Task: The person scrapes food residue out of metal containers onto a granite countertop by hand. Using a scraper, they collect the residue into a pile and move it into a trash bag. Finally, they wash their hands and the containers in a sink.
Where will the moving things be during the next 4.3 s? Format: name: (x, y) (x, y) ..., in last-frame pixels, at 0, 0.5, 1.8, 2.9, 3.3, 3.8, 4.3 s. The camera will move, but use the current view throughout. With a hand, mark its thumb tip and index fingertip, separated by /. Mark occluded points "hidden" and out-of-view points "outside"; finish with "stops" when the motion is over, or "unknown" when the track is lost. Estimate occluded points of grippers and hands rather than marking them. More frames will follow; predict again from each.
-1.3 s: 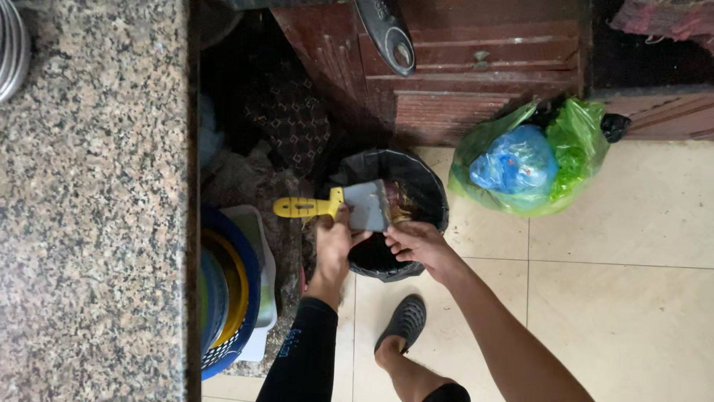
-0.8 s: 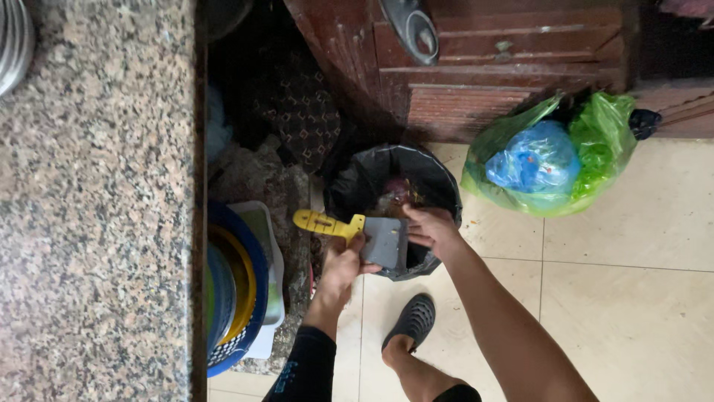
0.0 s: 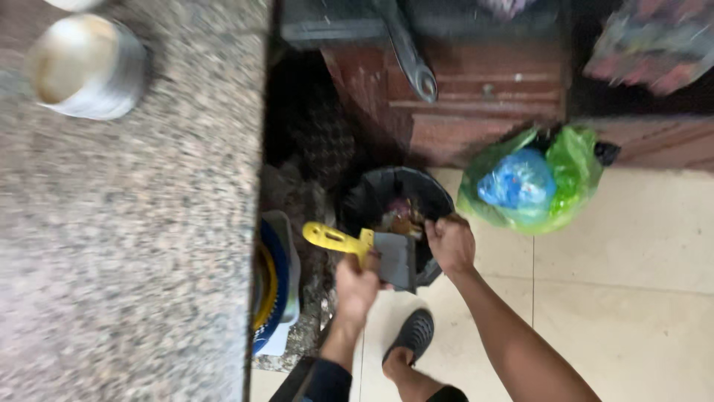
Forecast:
scraper with yellow handle: (367, 249) (171, 345) hidden hidden hidden hidden hidden
left hand: (372, 252)/(378, 249) (159, 344)/(186, 337) outside unknown
right hand: (425, 224)/(439, 230) (406, 248)/(401, 254) unknown

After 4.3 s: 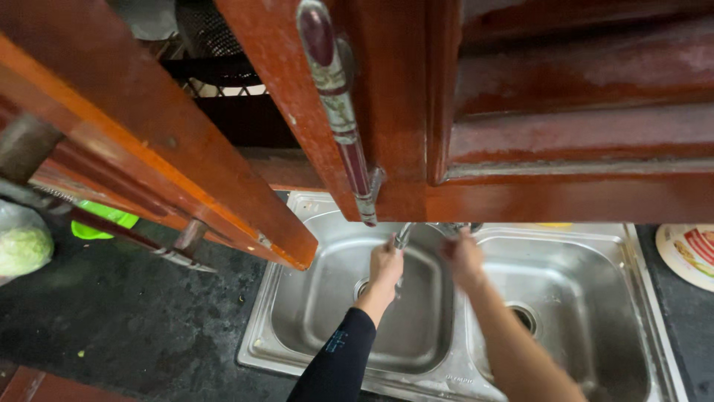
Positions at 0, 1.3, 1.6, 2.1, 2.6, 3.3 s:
chrome faucet lever: (459, 229) (409, 201) (409, 201) (409, 201) (409, 201) (430, 162)
left hand: (396, 237)/(404, 250) (352, 232)/(355, 233) (361, 249)/(353, 239) (364, 293)/(366, 270) (382, 248)/(374, 242) (361, 230)/(358, 221)
right hand: (459, 227)/(451, 232) (355, 236)/(344, 236) (368, 230)/(353, 224) (352, 269)/(353, 266) (382, 248)/(365, 251) (435, 161)/(434, 167)

